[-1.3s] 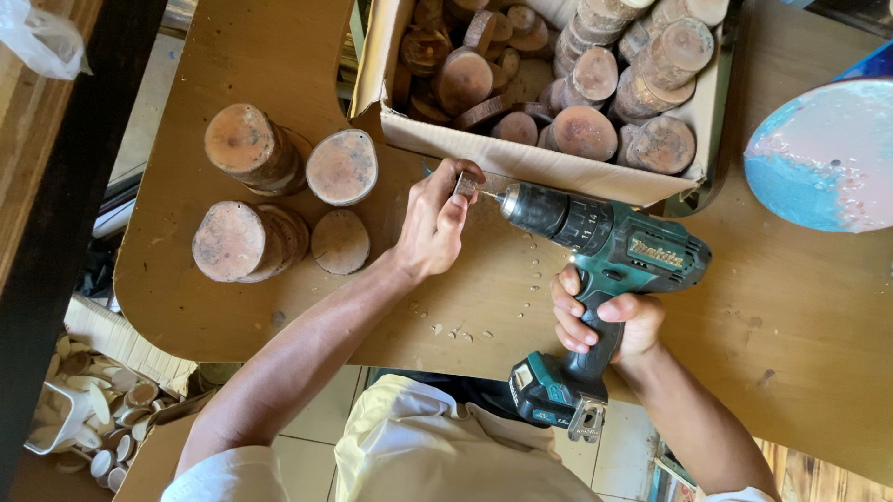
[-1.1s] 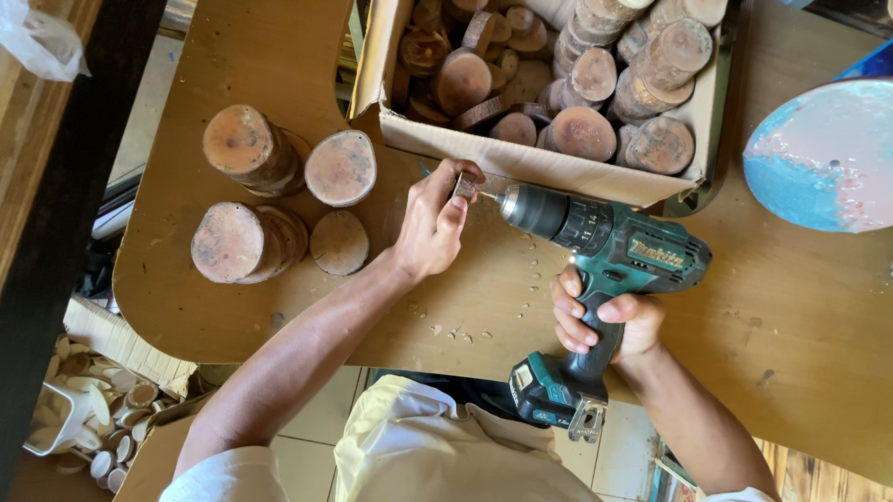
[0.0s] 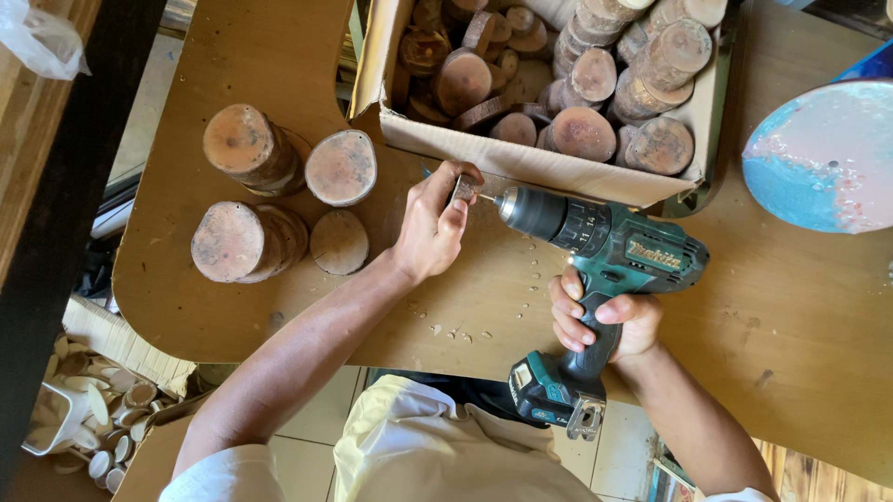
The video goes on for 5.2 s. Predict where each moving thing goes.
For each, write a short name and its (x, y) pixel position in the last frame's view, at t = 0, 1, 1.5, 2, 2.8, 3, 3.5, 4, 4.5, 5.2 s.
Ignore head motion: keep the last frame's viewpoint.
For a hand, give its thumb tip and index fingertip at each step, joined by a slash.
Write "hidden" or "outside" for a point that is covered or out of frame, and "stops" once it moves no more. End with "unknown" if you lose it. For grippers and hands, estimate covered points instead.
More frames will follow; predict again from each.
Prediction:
left hand: (460, 202)/(480, 183) (461, 204)/(480, 185) (461, 207)/(479, 181) (462, 206)/(481, 188) (462, 206)/(480, 185) (461, 204)/(480, 185) (461, 206)/(483, 190) (461, 204)/(481, 190) (484, 217)/(485, 186) (477, 210)/(488, 166)

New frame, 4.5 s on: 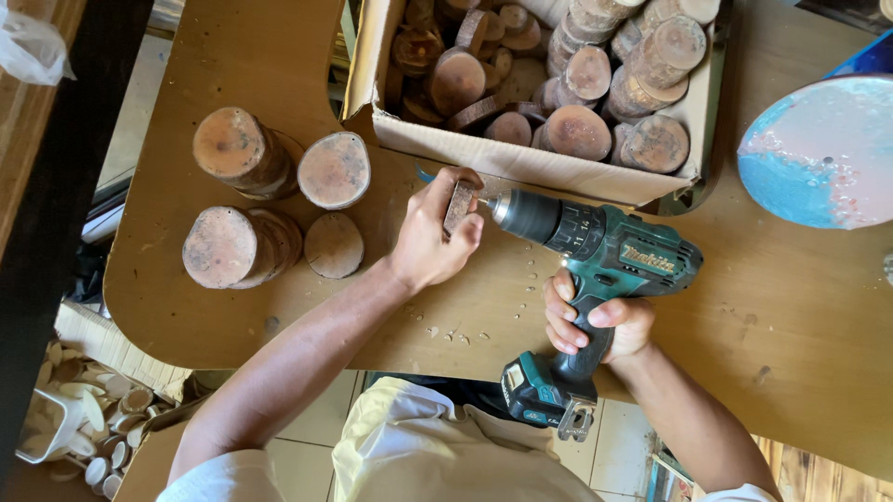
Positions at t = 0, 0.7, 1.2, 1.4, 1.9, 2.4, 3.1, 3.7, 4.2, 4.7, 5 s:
left hand: (479, 219)/(480, 187) (473, 212)/(483, 167) (472, 209)/(478, 187) stops

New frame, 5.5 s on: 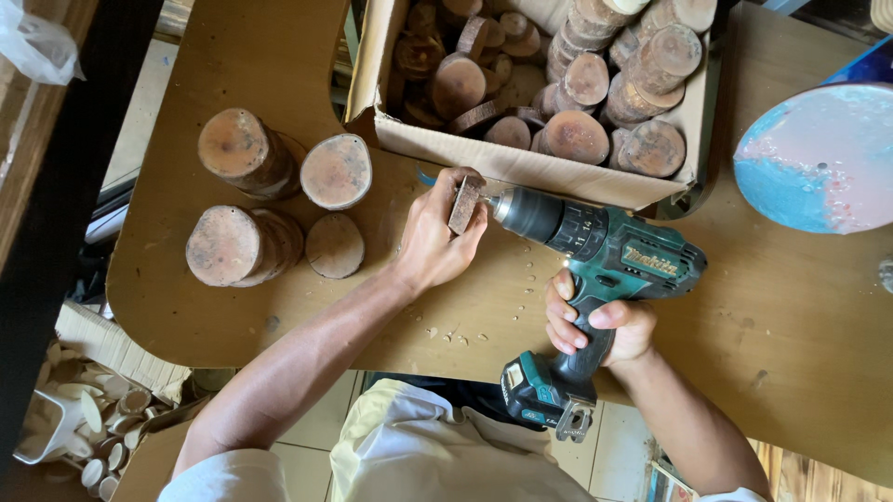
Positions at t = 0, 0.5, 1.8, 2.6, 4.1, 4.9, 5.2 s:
teal Makita cordless drill: (604, 265) (605, 264) (605, 268) (614, 260) (593, 243) stops
round wood slice with bark: (465, 204) (463, 201) (469, 205) (447, 189) (391, 273) (333, 245) (327, 243)
left hand: (479, 209)/(477, 185) (477, 206)/(478, 181) (482, 209)/(484, 181) (473, 193)/(479, 184) (421, 296)/(365, 260) (361, 271)/(331, 226) (350, 266)/(327, 224)
right hand: (599, 326)/(566, 292) (598, 325)/(567, 291) (596, 330)/(568, 298) (603, 316)/(570, 275) (589, 292)/(557, 259) stops

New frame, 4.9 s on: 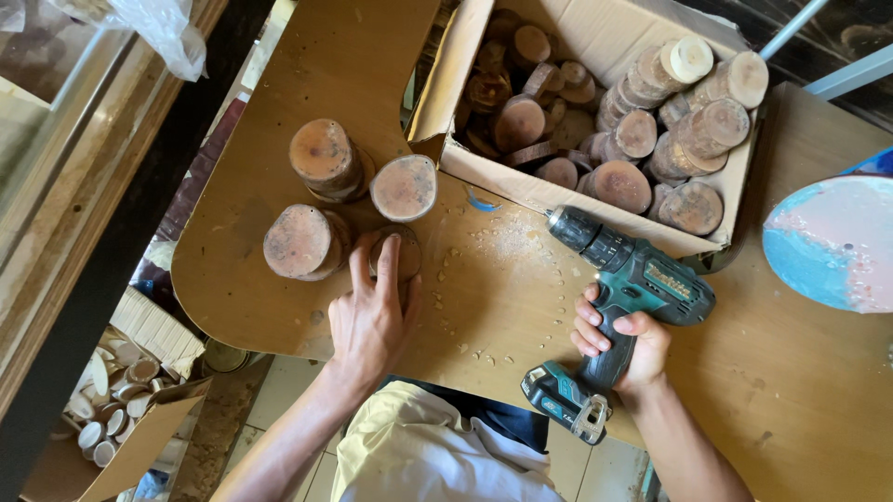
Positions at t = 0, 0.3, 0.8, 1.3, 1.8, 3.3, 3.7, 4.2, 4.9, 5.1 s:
teal Makita cordless drill: (631, 284) (631, 285) (628, 284) (623, 285) (619, 283) (617, 284) (618, 282) (623, 280) (638, 291) (654, 301)
round wood slice with bark: hidden hidden hidden hidden hidden hidden hidden (617, 83) (504, 223) (501, 228)
left hand: (415, 281)/(395, 235) (406, 275)/(392, 233) (414, 278)/(387, 232) (468, 230)/(472, 188) (554, 129)/(549, 94) (549, 60)/(517, 36) outside (598, 50)/(634, 47) (512, 235)/(516, 195) (504, 249)/(506, 213)
right hand: (621, 330)/(593, 295) (622, 330)/(593, 295) (621, 330)/(593, 295) (618, 329)/(587, 293) (613, 330)/(574, 288) (614, 320)/(577, 292) (617, 319)/(578, 292) (617, 325)/(578, 284) (621, 338)/(595, 298) (635, 352)/(609, 306)

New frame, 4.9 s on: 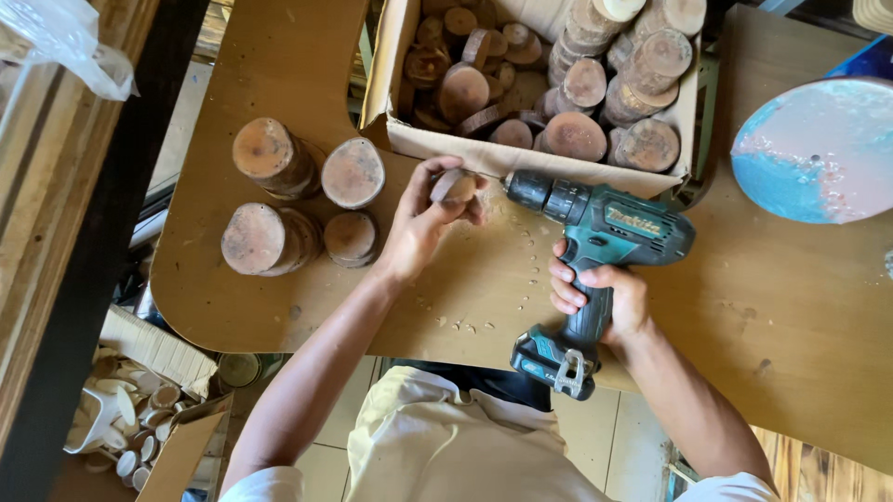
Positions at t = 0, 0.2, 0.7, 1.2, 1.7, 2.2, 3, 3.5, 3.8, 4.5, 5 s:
teal Makita cordless drill: (596, 236) (610, 242) (606, 249) (603, 252) (605, 256) (607, 263) stops
left hand: (460, 200)/(461, 161) (461, 217)/(457, 181) (469, 204)/(467, 168) (474, 202)/(479, 170) (444, 185)/(486, 170) (472, 222)/(489, 172) (446, 189)/(480, 168) (454, 193)/(482, 166) stops
right hand: (586, 283)/(557, 249) (599, 294)/(570, 255) (595, 309)/(563, 267) (592, 315)/(559, 271) (593, 316)/(552, 264) (592, 323)/(557, 279) (593, 320)/(560, 279) (599, 318)/(570, 283) stops

